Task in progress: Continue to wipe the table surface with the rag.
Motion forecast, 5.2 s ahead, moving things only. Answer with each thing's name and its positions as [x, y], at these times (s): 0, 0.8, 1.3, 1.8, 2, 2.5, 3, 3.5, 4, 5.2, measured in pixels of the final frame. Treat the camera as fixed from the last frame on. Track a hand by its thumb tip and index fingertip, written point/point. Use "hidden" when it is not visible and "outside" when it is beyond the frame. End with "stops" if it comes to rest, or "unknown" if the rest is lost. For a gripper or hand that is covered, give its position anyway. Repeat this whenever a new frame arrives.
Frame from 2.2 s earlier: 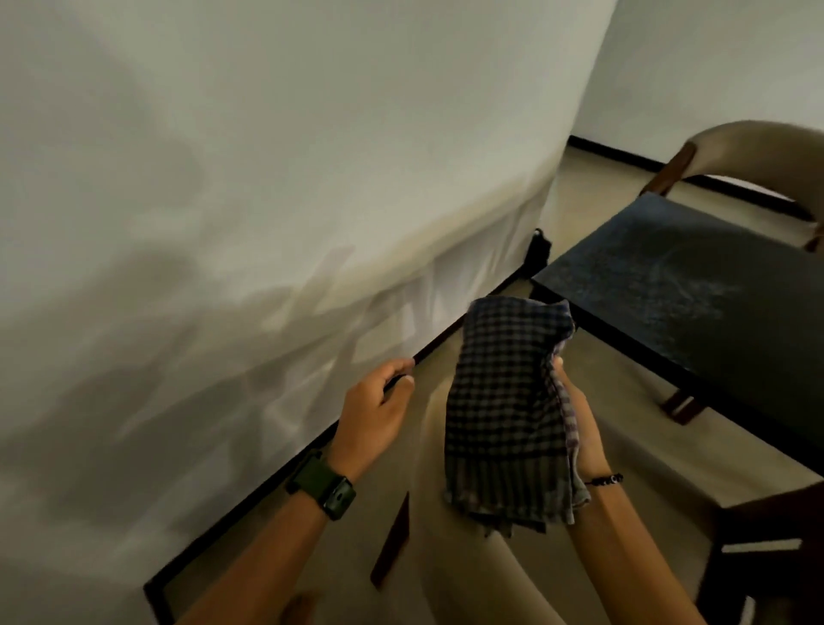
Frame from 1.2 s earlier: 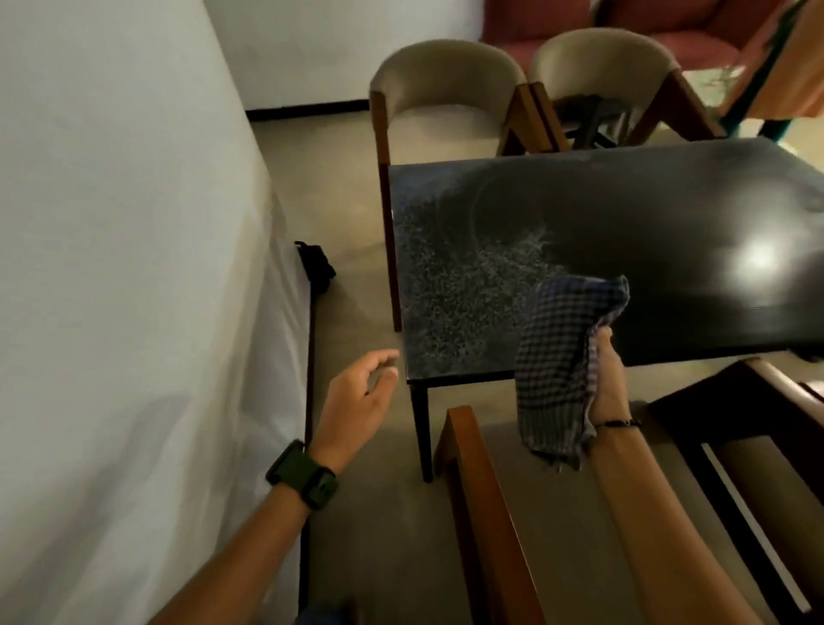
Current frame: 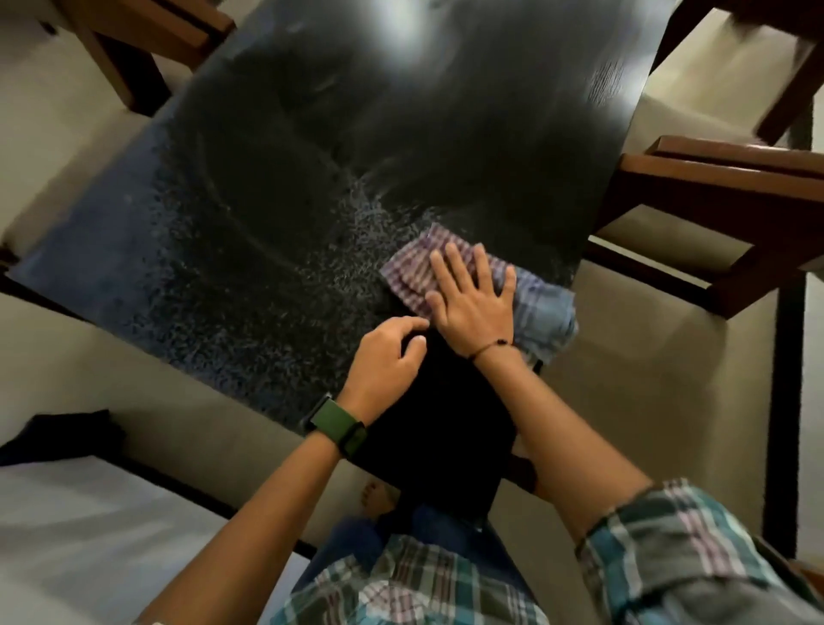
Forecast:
checkered blue and purple rag: [479, 290] [501, 312] [439, 435] [555, 187] [521, 266] [505, 289] [421, 413] [520, 409] [402, 416] [362, 395]
left hand: [421, 333]/[428, 315] [446, 275]/[462, 265] [474, 232]/[488, 221] [518, 196]/[529, 184] [500, 198]/[512, 189] [495, 261]/[509, 255] [472, 273]/[491, 265] [507, 338]/[525, 336] [420, 337]/[440, 333] [207, 304]/[220, 290]
right hand: [432, 291]/[438, 254] [454, 307]/[462, 272] [395, 434]/[403, 394] [530, 187]/[537, 156] [486, 274]/[493, 238] [466, 293]/[475, 259] [370, 403]/[386, 359] [478, 373]/[514, 347] [350, 383]/[381, 359] [321, 431]/[300, 397]

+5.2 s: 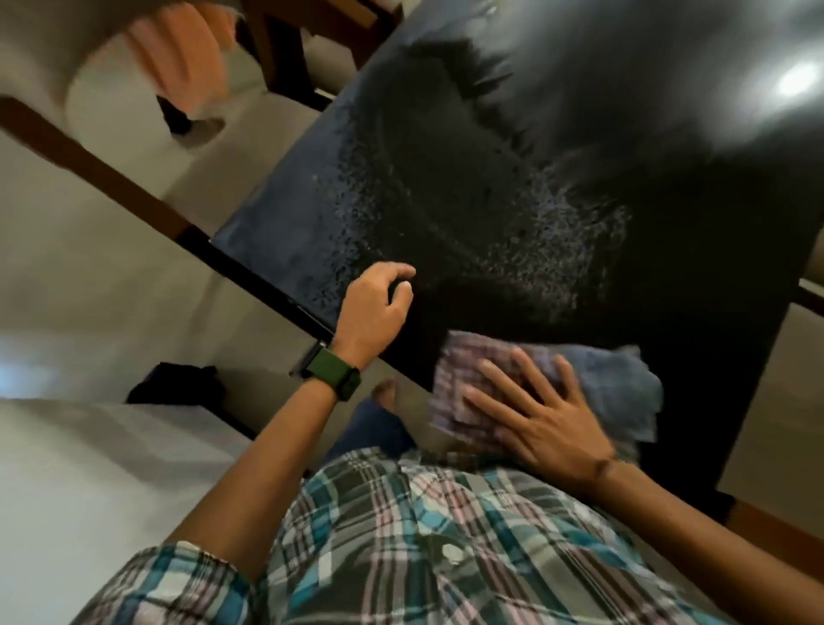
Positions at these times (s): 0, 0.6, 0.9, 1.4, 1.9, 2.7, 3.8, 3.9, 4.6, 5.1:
checkered blue and purple rag: [541, 393] [339, 253] [490, 352] [315, 235] [338, 257] [358, 278] [265, 212] [280, 196] [380, 93] [345, 189]
left hand: [405, 281]/[412, 269] [323, 233]/[332, 227] [298, 223]/[310, 217] [252, 210]/[262, 202] [210, 220]/[220, 209] [210, 236]/[215, 220] [218, 197]/[222, 189] unknown
right hand: [494, 423]/[470, 385] [296, 274]/[301, 248] [448, 378]/[431, 346] [274, 262]/[269, 238] [301, 282]/[292, 262] [322, 311]/[311, 286] [240, 215]/[228, 201] unknown

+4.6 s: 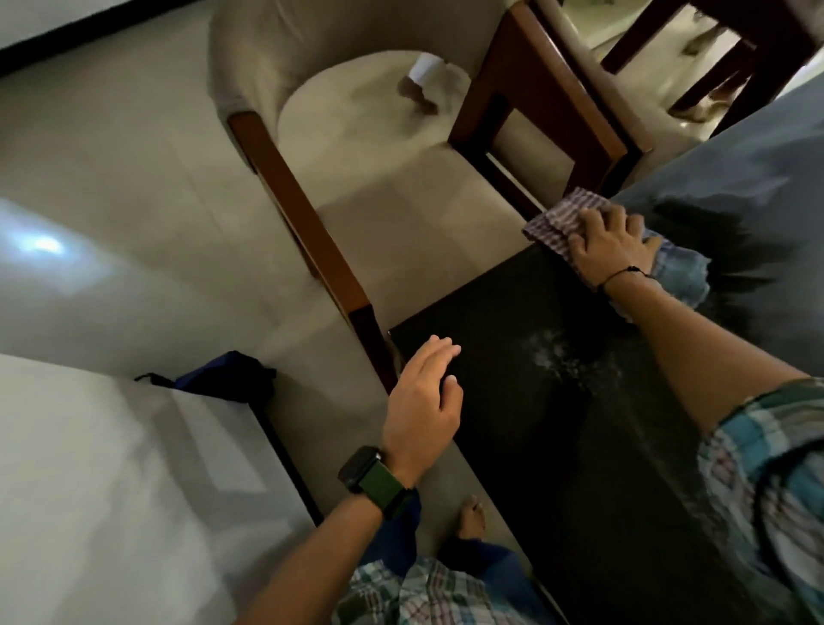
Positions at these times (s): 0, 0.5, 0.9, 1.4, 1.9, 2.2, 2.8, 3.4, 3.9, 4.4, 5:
checkered blue and purple rag: [618, 247] [551, 343] [588, 372] [646, 318] [668, 380] [741, 353] [753, 436] [630, 520] outside outside outside
left hand: [452, 371]/[459, 334] [499, 343]/[505, 314] [525, 324]/[535, 295] [554, 337]/[567, 311] [626, 350]/[642, 323] [629, 375]/[644, 347] [689, 412]/[711, 382] [709, 397]/[730, 367] [679, 420]/[704, 386] [781, 514]/[816, 486] [800, 524]/outside
right hand: [573, 231]/[586, 212] [499, 350]/[508, 311] [528, 366]/[541, 326] [593, 302]/[614, 270] [617, 373]/[627, 334] [690, 337]/[712, 307] [706, 417]/[725, 379] [568, 512]/[582, 458] [812, 418]/outside [659, 594]/[677, 550] outside

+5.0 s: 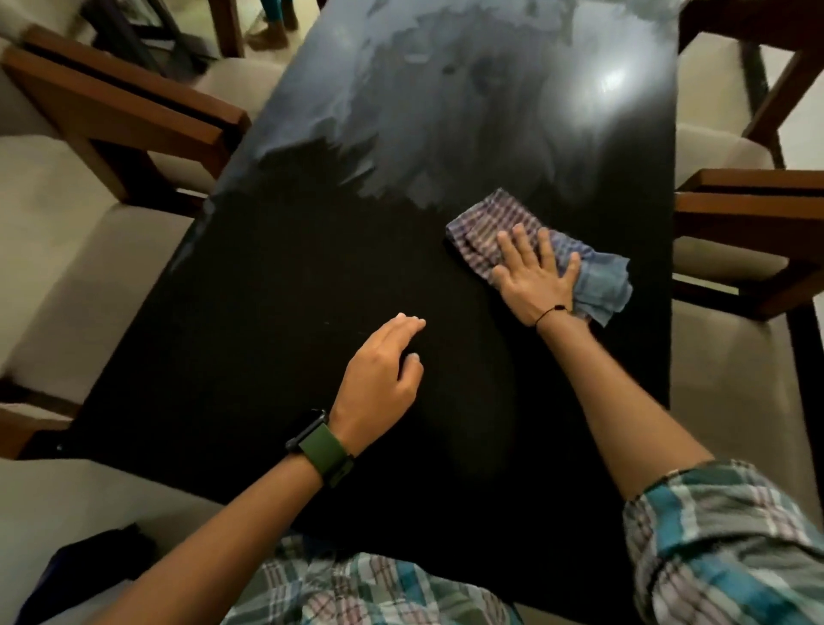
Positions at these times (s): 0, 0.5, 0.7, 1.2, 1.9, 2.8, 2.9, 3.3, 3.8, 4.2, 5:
checkered blue and purple rag: [538, 259] [429, 345] [418, 195] [281, 290] [252, 199] [222, 248] [235, 309] [294, 175] [319, 119] [285, 179] [337, 103]
left hand: [415, 348]/[423, 307] [421, 289]/[431, 255] [378, 240]/[387, 210] [261, 239]/[256, 214] [176, 263]/[184, 234] [174, 240]/[176, 212] [177, 229]/[183, 201] [233, 187]/[246, 161] [260, 155]/[267, 131] [265, 140]/[272, 117] [278, 121]/[283, 97]
right hand: [497, 266]/[501, 232] [388, 372]/[382, 334] [388, 209]/[382, 178] [246, 326]/[239, 295] [222, 224]/[204, 193] [191, 282]/[175, 247] [212, 361]/[187, 325] [263, 177]/[268, 165] [294, 119]/[294, 89] [260, 190]/[255, 156] [314, 104]/[315, 76]

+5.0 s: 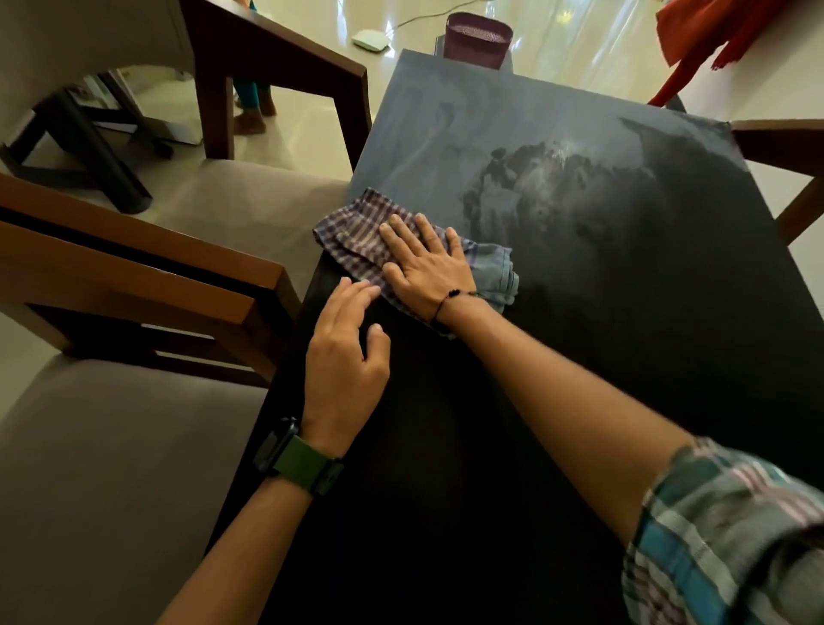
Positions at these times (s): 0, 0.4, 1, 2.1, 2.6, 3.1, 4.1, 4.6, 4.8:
checkered blue and purple rag: [416, 258] [419, 365] [463, 223] [382, 293] [394, 177] [392, 228] [489, 283] [555, 265] [430, 300]
left hand: [377, 322]/[378, 281] [361, 313]/[359, 285] [388, 289]/[381, 267] [418, 287]/[390, 243] [417, 281]/[387, 237] [415, 288]/[377, 234] [421, 300]/[381, 245] [429, 305]/[393, 240] [437, 314]/[403, 253]
right hand: [387, 261]/[384, 223] [388, 374]/[379, 319] [433, 222]/[432, 189] [359, 290]/[359, 262] [342, 180]/[337, 153] [357, 233]/[343, 196] [455, 289]/[447, 251] [511, 255]/[524, 220] [387, 313]/[388, 263]

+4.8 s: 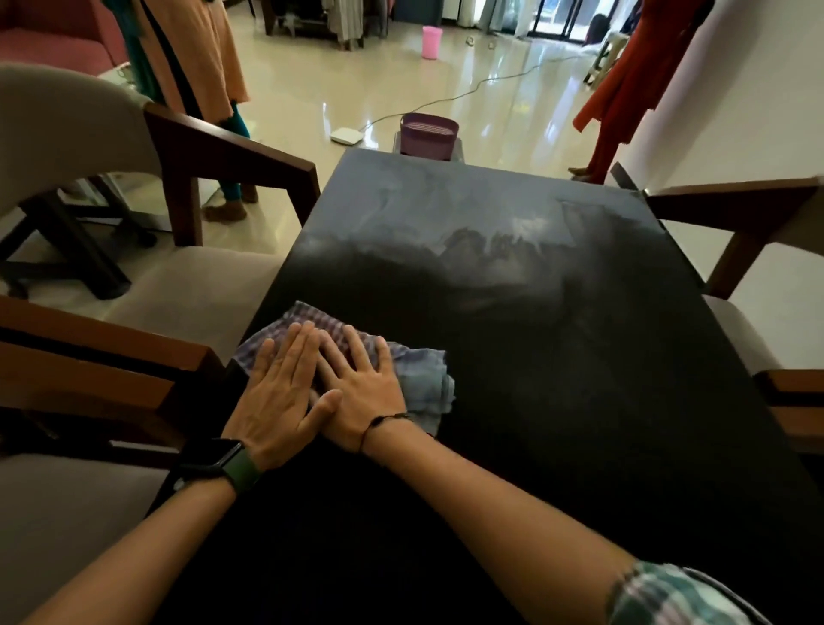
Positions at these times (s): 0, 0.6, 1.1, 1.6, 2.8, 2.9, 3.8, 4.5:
checkered blue and purple rag: [350, 371] [623, 358] [351, 373] [731, 453] [541, 383] [559, 432] [588, 439] [414, 366]
left hand: [342, 387]/[316, 327] [340, 392]/[319, 327] [345, 393]/[324, 335] [531, 421]/[509, 362] [542, 420]/[504, 351] [546, 421]/[503, 356] [540, 416]/[512, 359] [389, 401]/[360, 341]
right hand: [304, 387]/[308, 337] [581, 336]/[601, 315] [310, 400]/[314, 340] [678, 414]/[699, 390] [501, 385]/[505, 343] [513, 440]/[510, 392] [528, 442]/[526, 390] [371, 376]/[376, 332]

